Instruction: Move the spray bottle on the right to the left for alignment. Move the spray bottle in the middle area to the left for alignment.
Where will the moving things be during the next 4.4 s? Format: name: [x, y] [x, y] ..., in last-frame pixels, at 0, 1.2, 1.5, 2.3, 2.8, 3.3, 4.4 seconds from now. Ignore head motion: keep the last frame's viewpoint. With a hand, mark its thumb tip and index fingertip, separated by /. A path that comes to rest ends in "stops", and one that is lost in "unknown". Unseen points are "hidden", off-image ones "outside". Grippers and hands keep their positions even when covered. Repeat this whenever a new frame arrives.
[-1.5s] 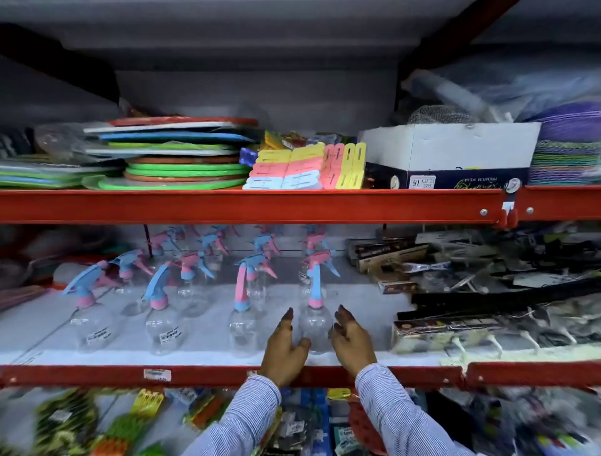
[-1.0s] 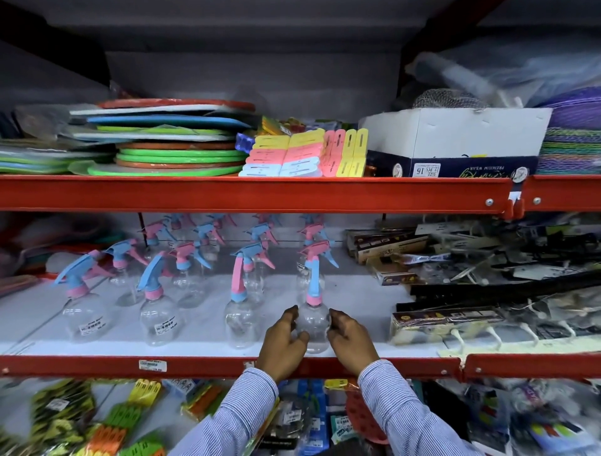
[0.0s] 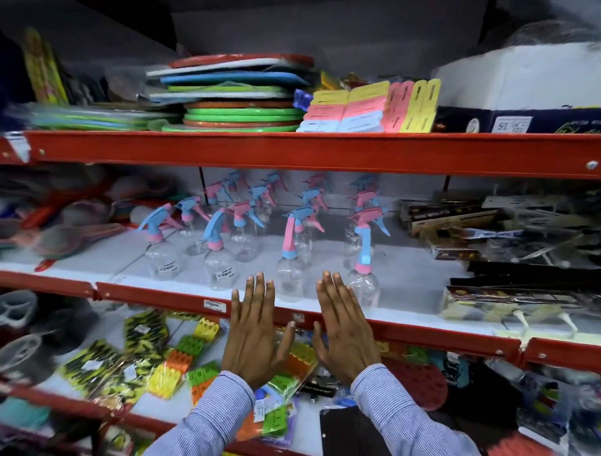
left hand: [292, 321]/[270, 283] [267, 300]/[268, 270] [255, 311]/[254, 276] [183, 300]/[185, 263] [203, 282]/[202, 250] [194, 295]/[202, 259] [130, 288]/[129, 254]
right hand: [318, 322]/[322, 281] [300, 302]/[306, 275] [294, 309]/[305, 272] [216, 288]/[235, 258] [219, 282]/[236, 256] [219, 292]/[237, 264] [153, 279]/[174, 251]

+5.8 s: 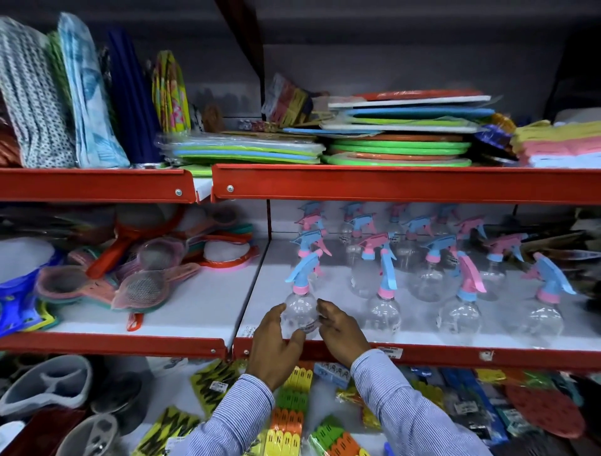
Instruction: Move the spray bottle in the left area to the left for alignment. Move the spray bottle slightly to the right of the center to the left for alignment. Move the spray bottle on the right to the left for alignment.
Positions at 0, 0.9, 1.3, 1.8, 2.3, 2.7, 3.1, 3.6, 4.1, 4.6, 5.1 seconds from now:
left hand: [301, 328]/[296, 305] [294, 320]/[293, 295] [295, 321]/[293, 295] [310, 331]/[318, 319] [391, 338]/[375, 307] [395, 327]/[370, 299] [392, 334]/[374, 306] [386, 331]/[371, 303] [387, 331]/[371, 301] [423, 351]/[408, 305] [484, 352]/[456, 311]
right hand: [322, 326]/[317, 301] [321, 328]/[318, 305] [321, 329]/[318, 304] [380, 339]/[368, 327] [403, 329]/[403, 295] [408, 333]/[398, 308] [403, 330]/[395, 303] [408, 334]/[396, 307] [407, 333]/[397, 307] [475, 348]/[460, 325] [479, 337]/[477, 301]

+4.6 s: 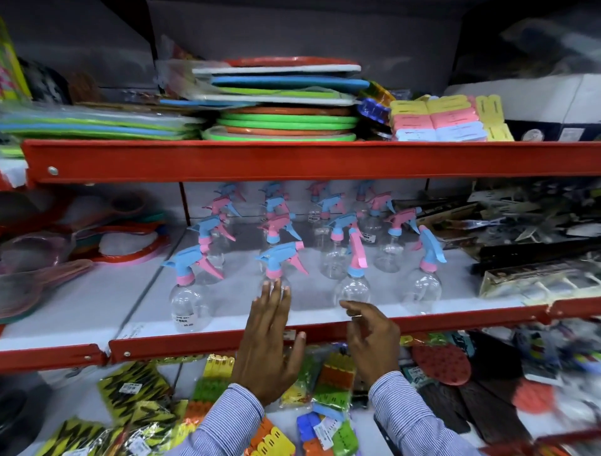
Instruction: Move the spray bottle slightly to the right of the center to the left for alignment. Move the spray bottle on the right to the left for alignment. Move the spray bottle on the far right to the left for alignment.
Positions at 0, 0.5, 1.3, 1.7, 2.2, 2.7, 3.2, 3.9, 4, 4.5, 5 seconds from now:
left hand: [303, 332]/[288, 288] [362, 326]/[342, 288] [354, 310]/[335, 278] [356, 311]/[338, 277] [357, 311]/[340, 276] [364, 310]/[363, 286] [441, 313]/[427, 282] [440, 306]/[411, 270] [442, 309]/[415, 273] stops
right hand: [355, 323]/[341, 303] [367, 310]/[369, 275] [367, 305]/[367, 275] [375, 307]/[366, 283] [376, 307]/[367, 285] [415, 308]/[404, 295] [446, 300]/[440, 274] [445, 300]/[437, 280] [442, 302]/[433, 277] [448, 303]/[437, 284] [448, 304]/[436, 283]

